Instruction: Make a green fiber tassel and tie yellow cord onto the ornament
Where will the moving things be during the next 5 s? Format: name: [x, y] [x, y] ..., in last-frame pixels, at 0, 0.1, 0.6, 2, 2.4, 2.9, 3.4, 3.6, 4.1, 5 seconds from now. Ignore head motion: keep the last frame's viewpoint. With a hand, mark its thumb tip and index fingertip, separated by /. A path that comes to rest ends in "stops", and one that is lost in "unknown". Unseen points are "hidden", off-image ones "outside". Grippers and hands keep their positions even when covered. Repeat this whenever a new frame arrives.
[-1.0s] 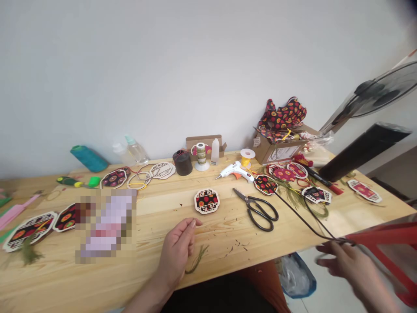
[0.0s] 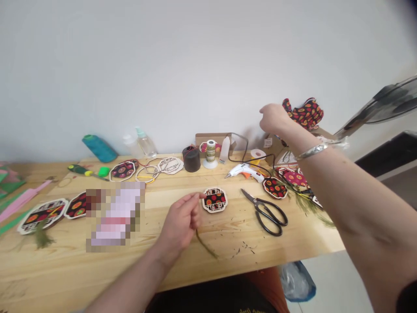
green fiber tassel: [203, 242] [204, 238] [215, 245] [213, 250] [210, 250] [220, 219] [218, 214] [219, 216] [221, 218] [213, 246]
left hand: [203, 196]/[203, 198] [206, 189]/[206, 192] [220, 198]/[223, 200] [219, 212]/[220, 214] [222, 215]/[223, 220] [225, 218]/[226, 223] [221, 214]/[221, 220] [222, 212]/[222, 218] [226, 218]/[226, 224] [220, 217]/[221, 221]
right hand: [256, 119]/[257, 120] [253, 126]/[253, 130] [217, 211]/[211, 211] [218, 212]/[222, 218] [219, 211]/[222, 216] [224, 210]/[226, 219] [238, 198]/[241, 211] [229, 207]/[226, 217] [224, 213]/[226, 218] [247, 203]/[245, 206]

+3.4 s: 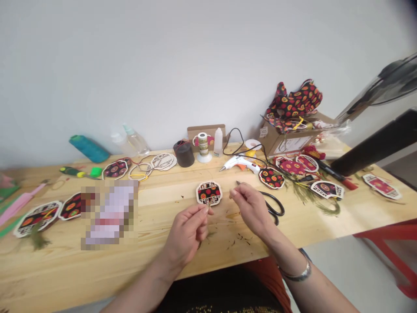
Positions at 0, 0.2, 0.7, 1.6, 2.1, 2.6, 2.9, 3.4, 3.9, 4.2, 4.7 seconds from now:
green fiber tassel: [208, 209] [209, 210] [211, 212] [203, 240] [199, 241] [199, 242] [196, 241] [197, 232] [199, 228] [202, 229] [195, 224]
left hand: [211, 208]/[212, 214] [213, 206]/[213, 213] [216, 212]/[218, 218] [211, 211]/[213, 215] [201, 205]/[204, 208] [203, 205]/[205, 208] [199, 202]/[200, 205] [193, 194]/[194, 195] [199, 198]/[203, 200] [206, 202]/[210, 206] [203, 194]/[206, 195]
right hand: [230, 191]/[234, 204] [220, 201]/[218, 210] [214, 207]/[217, 211] [240, 195]/[239, 198] [268, 209]/[264, 200] [229, 188]/[228, 190] [218, 164]/[221, 171] [208, 182]/[209, 188] [213, 187]/[209, 187] [208, 189]/[204, 194] [203, 205]/[204, 208]

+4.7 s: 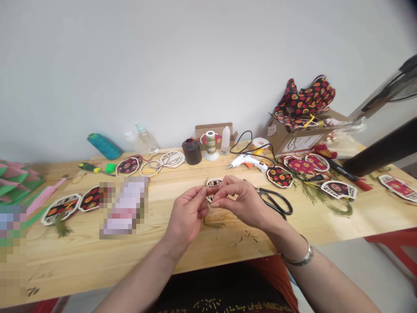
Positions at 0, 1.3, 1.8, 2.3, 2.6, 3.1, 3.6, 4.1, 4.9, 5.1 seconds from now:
green fiber tassel: [205, 218] [215, 219] [213, 225] [212, 225] [212, 225] [204, 190] [194, 186] [190, 173] [170, 178] [192, 186]
left hand: [212, 189]/[214, 191] [220, 197]/[221, 207] [220, 198]/[222, 208] [221, 195]/[222, 202] [221, 195]/[225, 194] [203, 176]/[205, 175] [195, 173]/[193, 174] [179, 173]/[178, 175] [164, 174]/[164, 176] [194, 179]/[197, 181]
right hand: [212, 200]/[214, 203] [219, 194]/[216, 193] [218, 192]/[224, 197] [215, 189]/[220, 192] [214, 188]/[218, 192] [205, 172]/[194, 163] [195, 185]/[193, 192] [200, 162]/[199, 166] [236, 157]/[221, 154] [231, 194]/[219, 188]

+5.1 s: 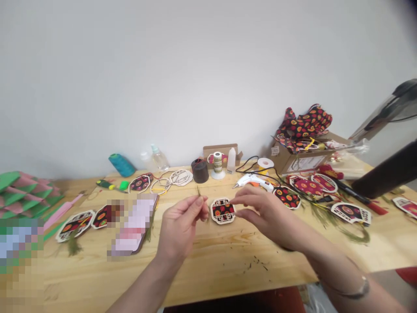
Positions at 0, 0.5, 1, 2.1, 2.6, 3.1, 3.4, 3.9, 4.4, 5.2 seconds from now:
green fiber tassel: [203, 204] [231, 215] [236, 238] [227, 249] [224, 258] [223, 264] [223, 264] [219, 260] [229, 239] [226, 244]
left hand: [205, 198]/[208, 200] [233, 217]/[235, 229] [239, 225]/[239, 237] [231, 234]/[230, 247] [225, 226]/[225, 231] [225, 227]/[226, 230] [225, 227]/[229, 228] [221, 223]/[223, 229] [230, 234]/[229, 253] [230, 233]/[231, 238]
right hand: [239, 214]/[228, 207] [231, 219]/[224, 208] [238, 226]/[237, 222] [232, 242]/[229, 249] [236, 288]/[226, 300] [231, 306]/outside [229, 305]/outside [242, 272]/[231, 265] [227, 230]/[223, 230] [234, 217]/[232, 224]

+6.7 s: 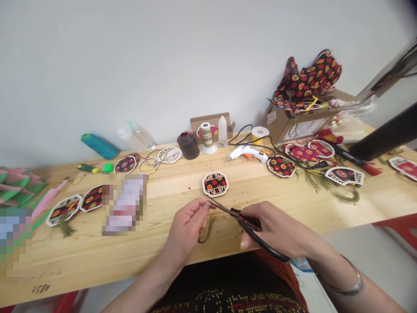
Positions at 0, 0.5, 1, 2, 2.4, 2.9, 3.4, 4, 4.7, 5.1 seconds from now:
green fiber tassel: [208, 230] [209, 230] [209, 230] [198, 218] [211, 215] [209, 215] [216, 211] [218, 214] [193, 219] [187, 194]
black scissors: [248, 226] [243, 223] [244, 221] [284, 197] [289, 200] stops
left hand: [209, 202]/[214, 204] [210, 204]/[216, 205] [210, 203]/[214, 205] [177, 184]/[206, 186] [184, 191]/[221, 190] [194, 195]/[221, 190] [207, 196]/[223, 197] [222, 208]/[226, 215] [190, 196]/[193, 195] [190, 195]/[193, 193]
right hand: [239, 242]/[254, 238] [238, 233]/[242, 238] [238, 231]/[241, 239] [286, 201]/[288, 198] [210, 219]/[207, 206] [210, 214]/[210, 214] [217, 205]/[218, 209] [219, 204]/[224, 210] [226, 207]/[227, 210] [230, 206]/[226, 209]

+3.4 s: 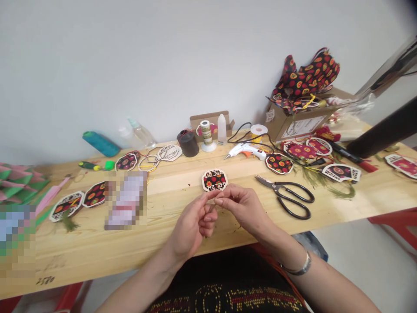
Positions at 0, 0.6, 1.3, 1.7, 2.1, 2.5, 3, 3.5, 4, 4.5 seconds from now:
green fiber tassel: [214, 205] [217, 208] [192, 212] [187, 189] [208, 192] [216, 193] [214, 190] [216, 191] stops
left hand: [206, 191]/[222, 192] [221, 203]/[224, 209] [190, 190]/[192, 189] [189, 190]/[192, 188] [209, 188]/[214, 190] [217, 192]/[220, 197] [215, 190]/[216, 195] [218, 193]/[220, 199] [218, 194]/[219, 203] [220, 195]/[219, 206]
right hand: [216, 200]/[217, 204] [218, 199]/[223, 204] [225, 202]/[226, 206] [228, 202]/[225, 205] [225, 196]/[225, 204] [225, 189]/[225, 195] [223, 187]/[221, 188] [220, 187]/[221, 191] [222, 181]/[221, 186] [215, 188]/[219, 196]

